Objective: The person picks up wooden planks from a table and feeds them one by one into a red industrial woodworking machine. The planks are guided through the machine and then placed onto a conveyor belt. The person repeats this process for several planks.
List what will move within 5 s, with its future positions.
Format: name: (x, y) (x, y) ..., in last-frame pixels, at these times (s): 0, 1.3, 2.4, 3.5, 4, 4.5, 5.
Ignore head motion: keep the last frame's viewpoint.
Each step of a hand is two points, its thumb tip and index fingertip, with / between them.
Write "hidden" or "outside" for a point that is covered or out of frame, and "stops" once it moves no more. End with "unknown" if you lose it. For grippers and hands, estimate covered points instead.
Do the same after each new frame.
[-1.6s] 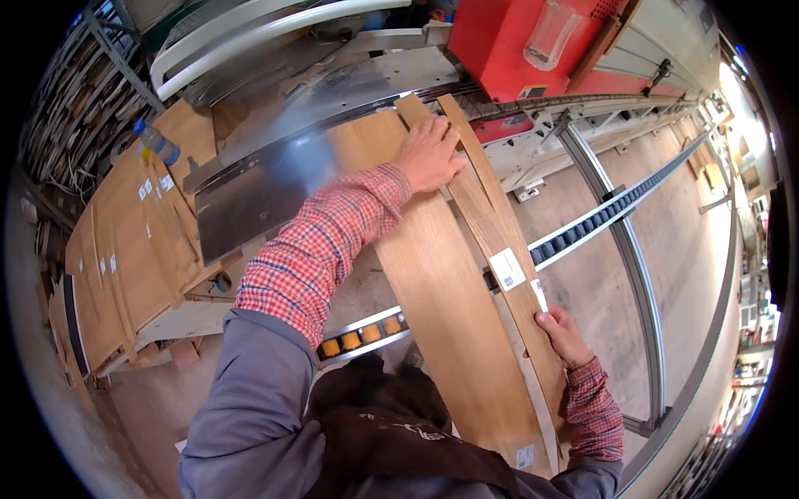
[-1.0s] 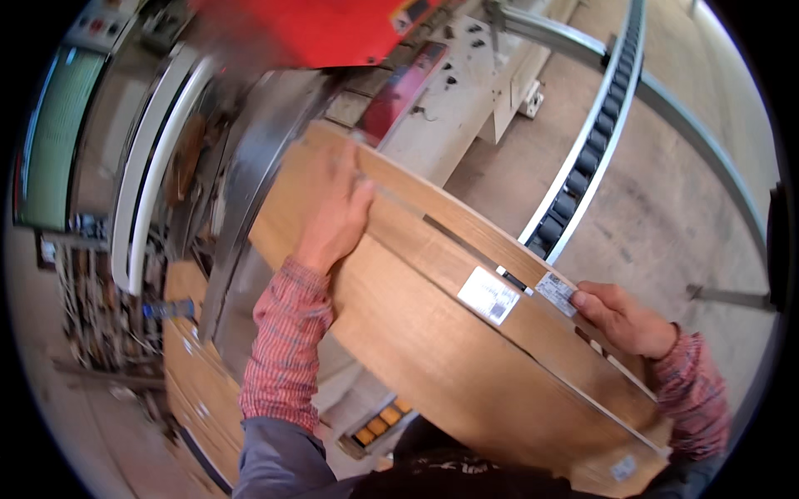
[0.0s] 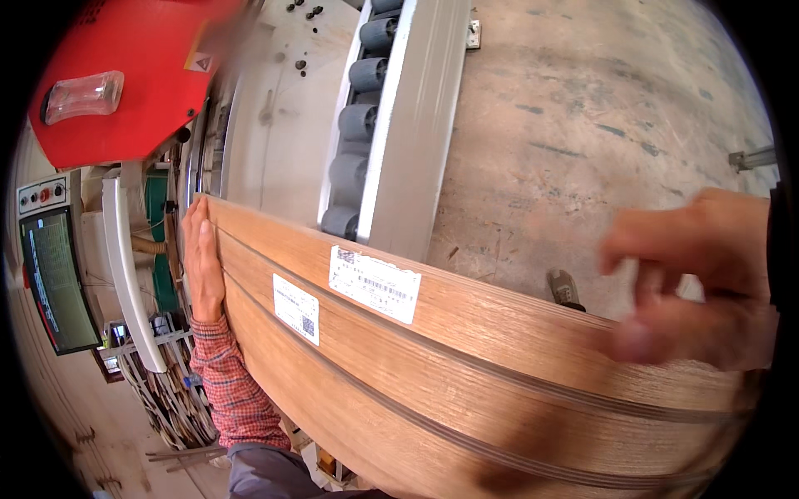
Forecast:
set of long wooden planks: (343, 343) (352, 273) (306, 268) (299, 255) (295, 250) (287, 257) (295, 260)
left hand: (202, 222)/(201, 197) (244, 192)/(233, 176) (284, 319)/(305, 299) (267, 292)/(292, 271) (268, 290)/(292, 271) (266, 295)/(285, 275) (260, 298)/(279, 277)
right hand: (583, 320)/(621, 332) (278, 190)/(308, 183) (297, 217)/(319, 196) (294, 194)/(319, 183) (288, 193)/(317, 187) (272, 197)/(310, 193) (274, 180)/(332, 183)

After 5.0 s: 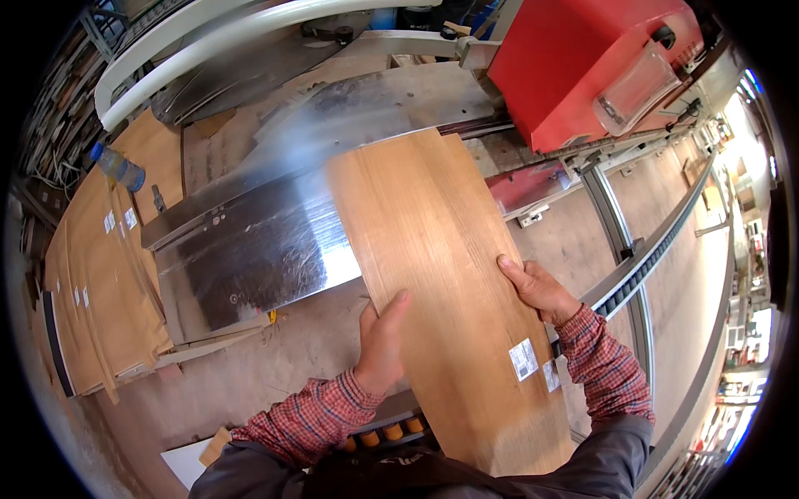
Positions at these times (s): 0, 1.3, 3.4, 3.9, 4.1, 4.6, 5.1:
set of long wooden planks: (447, 299) (458, 282) (644, 214) (693, 223) (741, 267) stops
left hand: (408, 295)/(414, 285) (423, 290)/(426, 278) (617, 176)/(609, 176) (633, 164)/(621, 169) (636, 187)/(624, 191) (551, 312)/(537, 309) (547, 316)/(539, 312)
right hand: (500, 259)/(490, 282) (509, 240)/(502, 270) (631, 163)/(623, 181) (676, 205)/(682, 196) (679, 251)/(685, 240) (673, 287)/(677, 274) (662, 290)/(666, 274)

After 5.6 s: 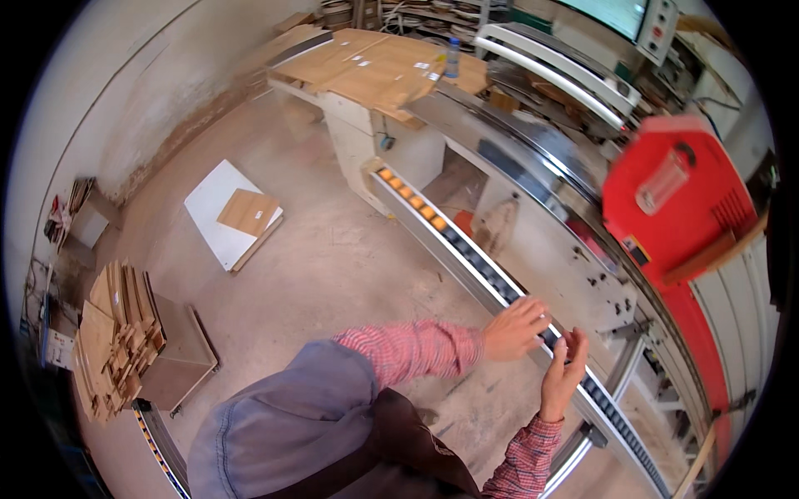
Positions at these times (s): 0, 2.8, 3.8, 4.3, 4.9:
stack of wooden panels: hidden (261, 69) (292, 58) (318, 61) (322, 64)
short wide wooden board: hidden hidden (298, 40) (324, 50) (326, 51)
left hand: (533, 339)/(540, 319) (284, 34)/(286, 36) (290, 43)/(292, 48) (321, 55)/(323, 59) (324, 55)/(326, 60)
right hand: (561, 342)/(573, 330) (378, 60)/(382, 54) (303, 50)/(302, 59) (331, 60)/(331, 67) (339, 68)/(336, 71)

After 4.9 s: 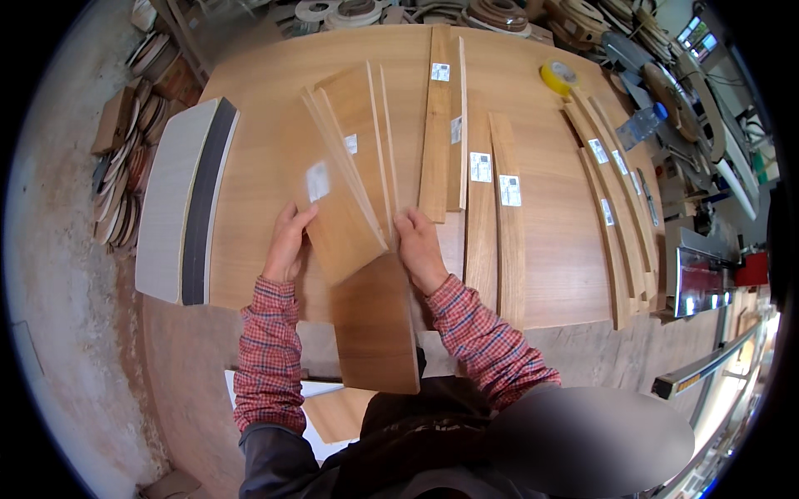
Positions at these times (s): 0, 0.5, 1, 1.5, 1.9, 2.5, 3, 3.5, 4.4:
stack of wooden panels: (368, 249) (365, 256) (390, 249) stops
short wide wooden board: (325, 193) (307, 194) (326, 188) (335, 185) stops
bundle of narrow wooden strips: (624, 175) (624, 175) (624, 175) (623, 193) (623, 178) (621, 195) (631, 224) (608, 244) (534, 227)
left hand: (313, 202)/(316, 201) (299, 205)/(303, 196) (313, 205)/(314, 195) (449, 245)/(429, 210) (587, 266)/(581, 241) (588, 253)/(581, 235) (602, 230)/(602, 224) (593, 227)/(601, 228) (531, 200)/(530, 205)
right hand: (396, 216)/(395, 227) (395, 222)/(401, 227) (522, 247)/(529, 237) (612, 211)/(621, 204) (630, 209)/(637, 205) (627, 215)/(629, 210) (633, 266)/(625, 252) (602, 296)/(606, 289) (598, 241)/(621, 224)

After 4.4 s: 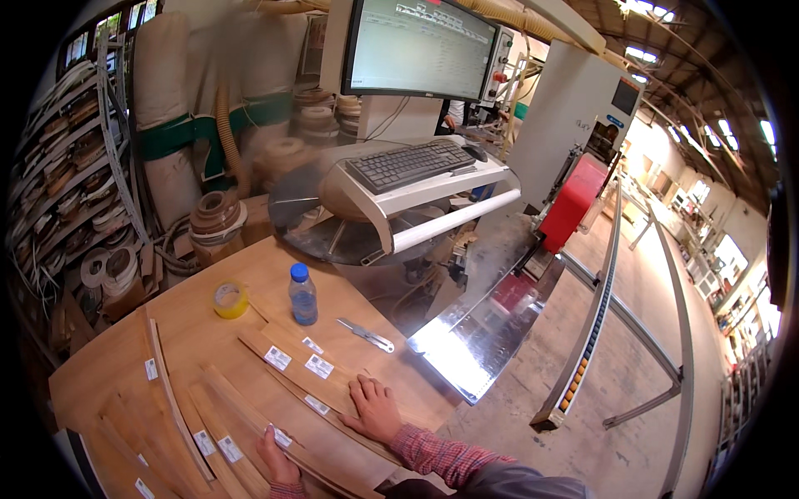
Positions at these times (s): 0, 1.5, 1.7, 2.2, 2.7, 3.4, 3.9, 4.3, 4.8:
bundle of narrow wooden strips: (285, 443) (289, 444) (292, 445) (304, 443) (309, 450) (285, 485) (301, 477) (312, 462) (311, 459)
narrow wooden plank with label: (312, 384) (313, 374) (311, 381) (310, 402) (304, 408) (281, 432) stops
narrow wooden plank with label: (343, 384) (343, 384) (343, 384) (343, 384) (343, 384) (343, 384) (328, 407) (322, 396) (320, 409)
left hand: (267, 426)/(271, 428) (270, 426)/(282, 428) (270, 423)/(282, 426) (278, 424)/(293, 423) (290, 431)/(301, 433) (263, 472)/(272, 469) (279, 463)/(293, 461) (296, 448)/(304, 445) (299, 446)/(306, 442)
right hand: (344, 415)/(354, 383) (360, 405)/(367, 379) (349, 418)/(352, 392) (351, 441)/(350, 408) (354, 449)/(347, 419) (344, 434)/(345, 408) (338, 419)/(336, 398) (334, 398)/(328, 376) (351, 419)/(341, 383)

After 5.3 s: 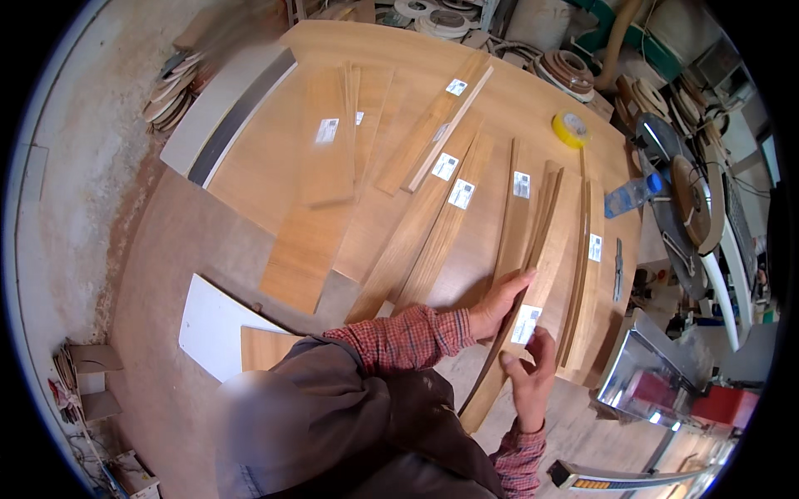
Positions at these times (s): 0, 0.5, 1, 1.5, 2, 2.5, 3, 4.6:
short wide wooden board: (328, 137) (324, 133) (311, 120) (450, 268) (594, 413) (603, 422) (612, 419) (612, 416)
bundle of narrow wooden strips: (514, 312) (549, 313) (580, 383) (605, 449) (619, 474) (626, 460) (632, 448) (635, 438)
narrow wooden plank with label: (534, 293) (580, 328) (600, 399) (617, 460) (626, 484) (635, 467) (642, 459) (648, 453)
left hand: (531, 269)/(543, 278) (358, 132)/(344, 114) (332, 117)/(324, 102) (460, 311)/(477, 234) (585, 440)/(605, 404) (598, 448)/(614, 416) (611, 441)/(621, 418) (648, 419)/(641, 416)
right hand: (508, 354)/(533, 328) (527, 350)/(540, 323) (551, 408)/(565, 394) (588, 460)/(595, 453) (609, 483)/(613, 472) (621, 466)/(623, 457) (626, 458)/(625, 447) (640, 446)/(644, 433)

